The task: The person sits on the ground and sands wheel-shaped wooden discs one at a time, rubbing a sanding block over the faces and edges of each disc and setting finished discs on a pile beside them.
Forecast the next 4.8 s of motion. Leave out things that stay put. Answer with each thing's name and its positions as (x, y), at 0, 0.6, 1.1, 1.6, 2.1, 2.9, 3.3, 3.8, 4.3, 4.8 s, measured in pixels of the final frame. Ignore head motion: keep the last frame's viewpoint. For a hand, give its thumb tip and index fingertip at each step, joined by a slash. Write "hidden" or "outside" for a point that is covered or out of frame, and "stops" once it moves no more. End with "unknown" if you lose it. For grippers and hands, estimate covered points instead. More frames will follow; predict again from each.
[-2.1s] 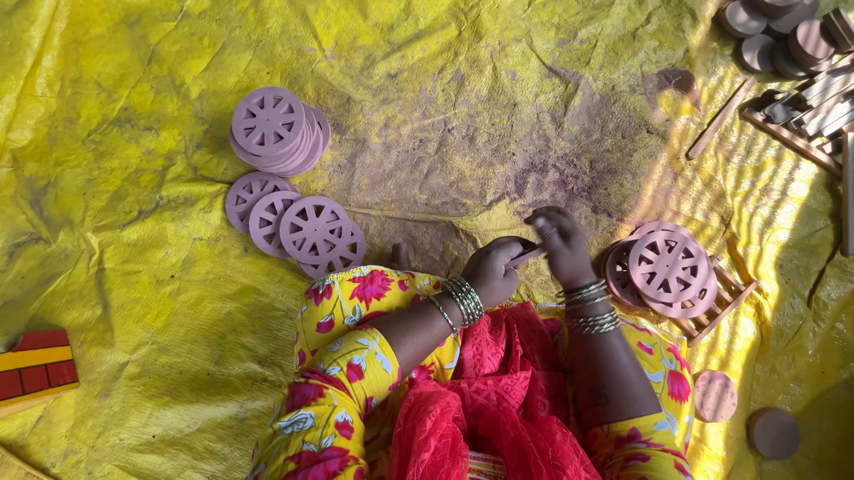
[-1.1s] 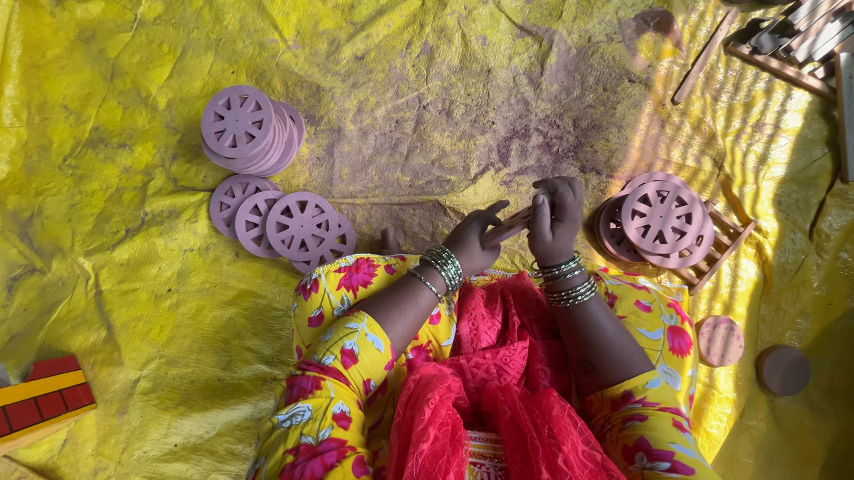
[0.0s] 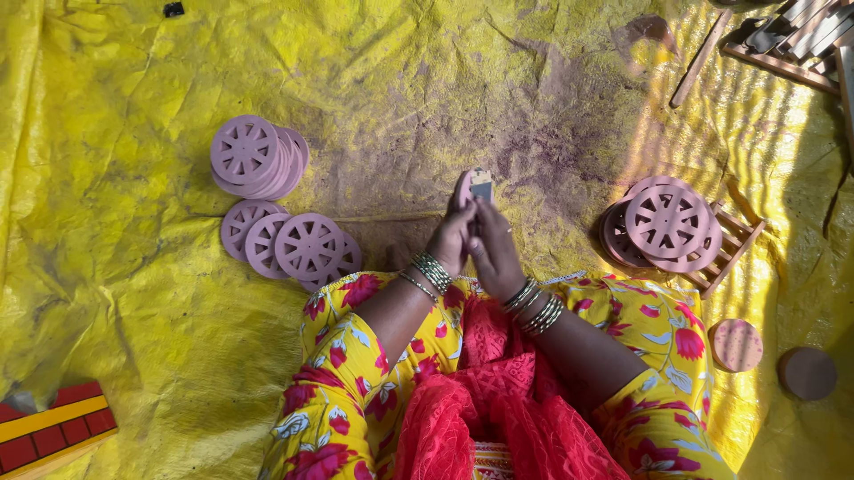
pink spoked wooden wheel: (464, 197) (488, 213) (496, 220) (490, 216) (468, 201) (489, 217) (464, 196) (469, 201) (471, 237) (479, 240)
small dark sanding block: (482, 188) (520, 181) (515, 195) (500, 204) (488, 214) (512, 209) (475, 221) (500, 213) (484, 228) (488, 224)
left hand: (472, 206)/(473, 176) (485, 206)/(492, 187) (487, 202)/(499, 183) (478, 199)/(493, 184) (474, 199)/(474, 180) (486, 210)/(493, 193) (454, 189)/(455, 169) (460, 181)/(461, 181) (464, 198)/(478, 205) (474, 198)/(491, 225)
right hand: (473, 232)/(482, 194) (523, 195)/(517, 170) (515, 216)/(505, 189) (509, 218)/(497, 196) (495, 219)/(489, 203) (501, 209)/(501, 196) (476, 227)/(473, 206) (491, 212)/(493, 191) (480, 238)/(481, 216) (483, 238)/(488, 216)

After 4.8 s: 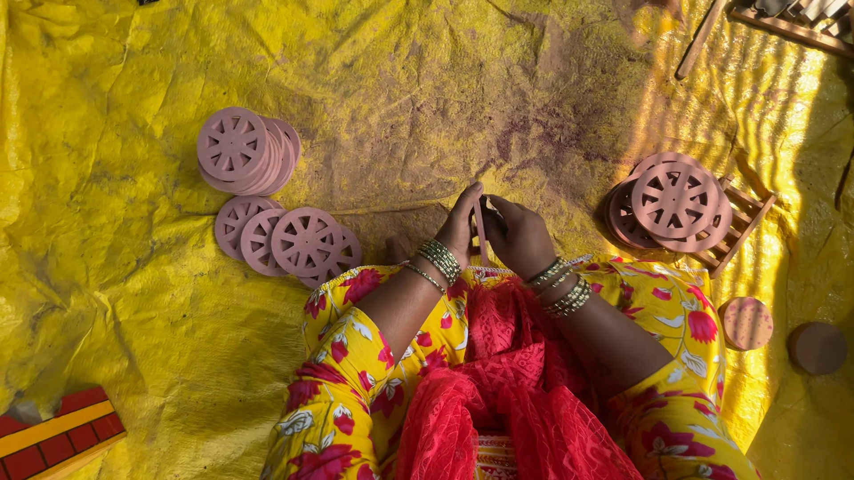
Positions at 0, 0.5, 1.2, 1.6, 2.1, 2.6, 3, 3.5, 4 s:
pink spoked wooden wheel: (480, 227) (479, 210) (464, 197) (473, 208) (474, 209) (493, 208) (484, 229) (520, 213) (566, 139)
small dark sanding block: (490, 211) (509, 188) (469, 237) (496, 194) (506, 184) (525, 174) (477, 226) (523, 174) (607, 143)
left hand: (474, 184)/(492, 211) (466, 183)/(492, 178) (446, 176)/(475, 176) (452, 180)/(483, 179) (455, 180)/(484, 177) (485, 218)/(507, 199) (506, 237)/(518, 211) (492, 241)/(521, 198) (508, 221)/(495, 169)
right hand: (485, 225)/(490, 202) (498, 206)/(511, 202) (472, 239)/(471, 232) (485, 212)/(494, 208) (491, 204)/(500, 203) (520, 194)/(523, 170) (491, 231)/(485, 196) (531, 166)/(499, 178) (585, 156)/(593, 141)

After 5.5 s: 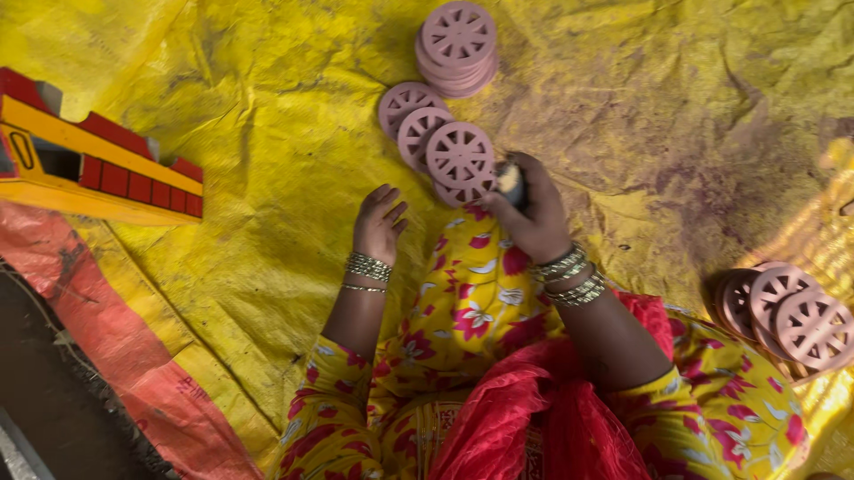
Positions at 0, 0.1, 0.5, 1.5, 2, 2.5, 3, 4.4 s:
pink spoked wooden wheel: (460, 155) (460, 155) (468, 173) (610, 165) (656, 228) (611, 180) (641, 238) (641, 227)
small dark sanding block: (508, 183) (460, 168) (493, 135) (632, 158) (695, 210) (605, 217) (682, 218) (693, 210)
left hand: (385, 200)/(386, 187) (389, 198)/(389, 187) (445, 186)/(435, 171) (597, 195)/(606, 173) (659, 218)/(667, 210) (611, 171)/(607, 175) (650, 221)/(642, 227) (622, 239)/(633, 226)
right hand: (491, 196)/(509, 157) (451, 185)/(465, 143) (467, 140)/(486, 128) (630, 173)/(659, 134) (693, 215)/(712, 204) (616, 223)/(618, 210) (669, 222)/(674, 210) (689, 224)/(694, 206)

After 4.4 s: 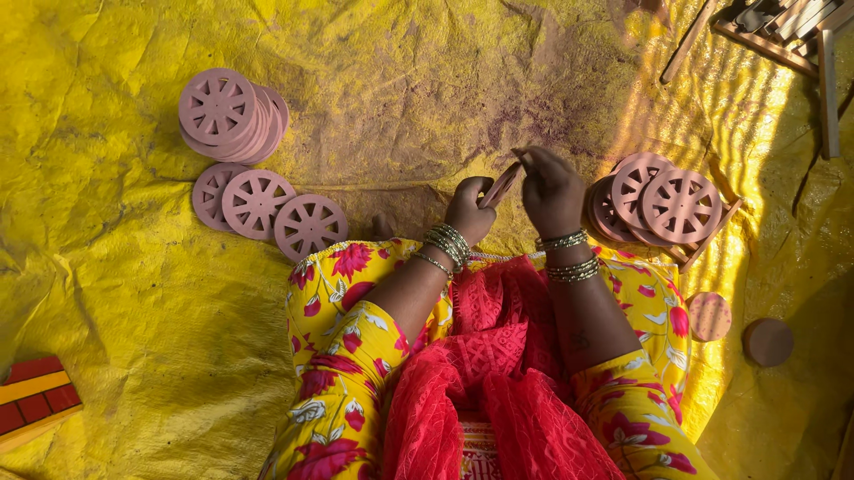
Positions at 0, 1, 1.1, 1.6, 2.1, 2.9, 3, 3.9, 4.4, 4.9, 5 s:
pink spoked wooden wheel: (500, 185) (484, 199) (492, 194) (478, 199) (472, 166) (464, 164) (490, 178) (469, 169) (451, 160) (446, 160) (463, 167)
small dark sanding block: (522, 157) (510, 176) (509, 178) (502, 172) (495, 167) (509, 176) (534, 170) (483, 185) (470, 194) (461, 204) (481, 177)
left hand: (491, 204)/(495, 187) (485, 207)/(490, 198) (487, 206)/(498, 186) (484, 208)/(490, 199) (474, 161)/(473, 140) (451, 150)/(460, 139) (475, 158)/(486, 149) (459, 161)/(471, 149) (437, 155)/(446, 147) (436, 154)/(440, 141) (453, 163)/(456, 152)
right hand: (526, 171)/(521, 154) (496, 188)/(493, 180) (503, 182)/(498, 172) (488, 188)/(487, 178) (497, 182)/(496, 146) (509, 192)/(501, 169) (518, 184)/(514, 162) (493, 190)/(484, 174) (484, 199)/(471, 183) (476, 201)/(464, 188) (483, 185)/(476, 171)

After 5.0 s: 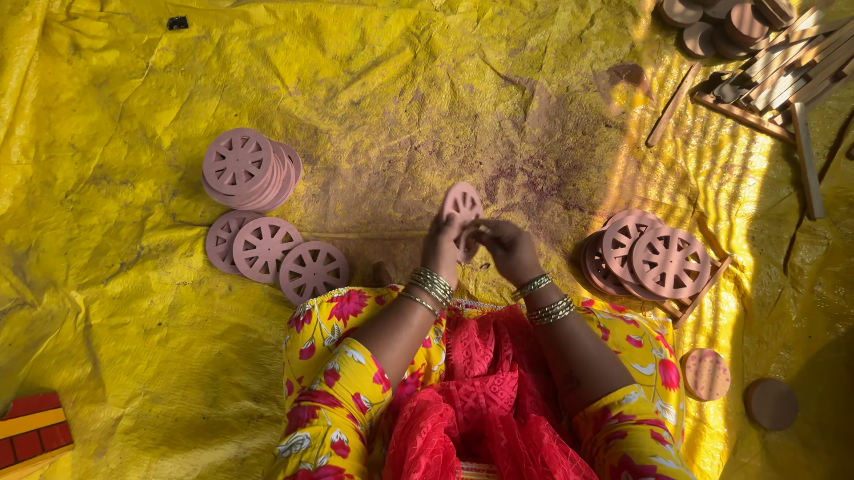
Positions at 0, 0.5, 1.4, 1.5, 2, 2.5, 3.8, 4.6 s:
pink spoked wooden wheel: (462, 219) (447, 210) (486, 228) (481, 219) (470, 223) (483, 237) (464, 233) (485, 246)
small dark sanding block: (478, 229) (460, 253) (524, 212) (531, 212) (479, 246) (508, 221) (473, 245) (523, 215)
left hand: (452, 215)/(455, 205) (437, 204)/(442, 190) (473, 220)/(479, 206) (457, 214)/(466, 201) (447, 214)/(477, 207) (473, 224)/(496, 226) (443, 218)/(475, 218) (470, 230)/(498, 233)
right hand: (480, 237)/(473, 223) (467, 245)/(459, 232) (517, 206)/(517, 192) (525, 199)/(525, 190) (481, 249)/(477, 228) (501, 230)/(505, 212) (481, 242)/(476, 220) (508, 221)/(523, 205)

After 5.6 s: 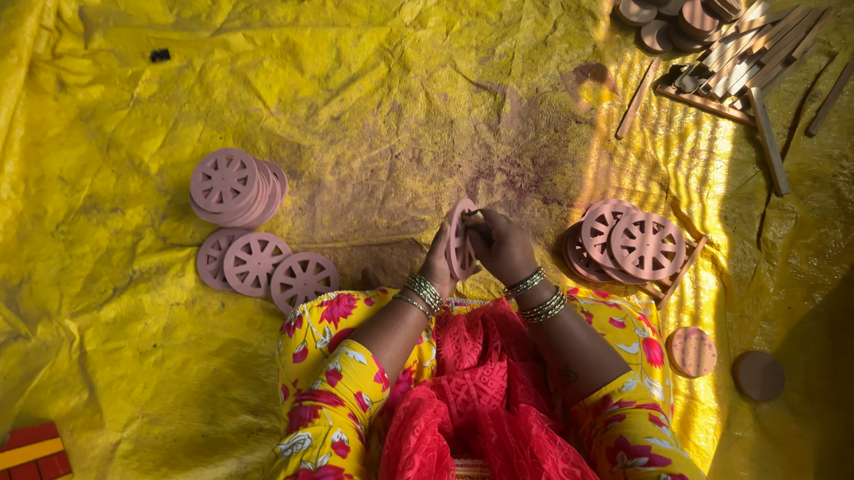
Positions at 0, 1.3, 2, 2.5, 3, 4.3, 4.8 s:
pink spoked wooden wheel: (462, 239) (456, 234) (438, 221) (455, 240) (440, 238) (631, 242) (631, 242)
small dark sanding block: (474, 220) (475, 222) (450, 243) (489, 216) (463, 230) (669, 172) (586, 204)
left hand: (442, 223)/(466, 215) (445, 222)/(470, 216) (423, 209)/(444, 200) (439, 238)/(473, 211) (419, 231)/(444, 214) (730, 341)/(744, 282) outside
right hand: (471, 233)/(474, 219) (463, 239)/(473, 225) (453, 258)/(453, 244) (480, 240)/(481, 223) (457, 241)/(454, 225) (671, 172)/(683, 153) (582, 193)/(581, 178)

